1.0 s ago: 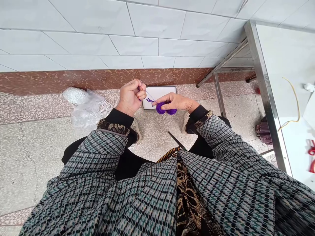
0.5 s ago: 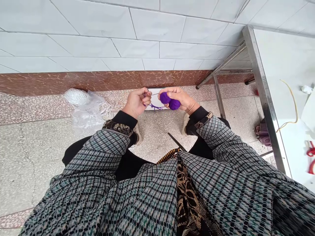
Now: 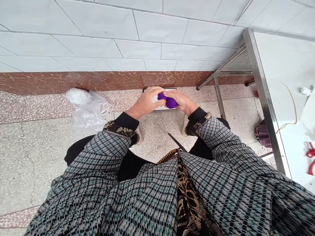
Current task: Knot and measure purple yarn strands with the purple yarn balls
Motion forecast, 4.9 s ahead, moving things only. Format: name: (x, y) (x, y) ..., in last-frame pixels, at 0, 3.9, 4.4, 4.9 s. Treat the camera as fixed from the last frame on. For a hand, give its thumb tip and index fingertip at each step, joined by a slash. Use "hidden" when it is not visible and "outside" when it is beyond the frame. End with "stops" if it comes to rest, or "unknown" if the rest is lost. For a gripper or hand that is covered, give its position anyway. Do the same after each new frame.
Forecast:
small purple yarn ball: (162, 97) (170, 112) (166, 118) (161, 118)
left hand: (161, 99)/(164, 89) (128, 101)/(126, 103) (125, 100)/(125, 101) unknown

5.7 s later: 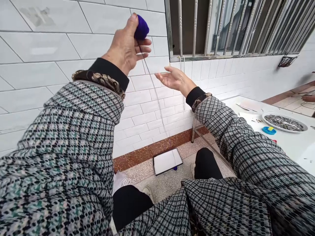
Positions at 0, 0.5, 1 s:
purple yarn ball: (141, 28) (156, 7) hidden
left hand: (132, 14)/(145, 33) outside/(157, 16) (145, 16)/(149, 44)
right hand: (163, 63)/(158, 65) (151, 8)/outside unknown

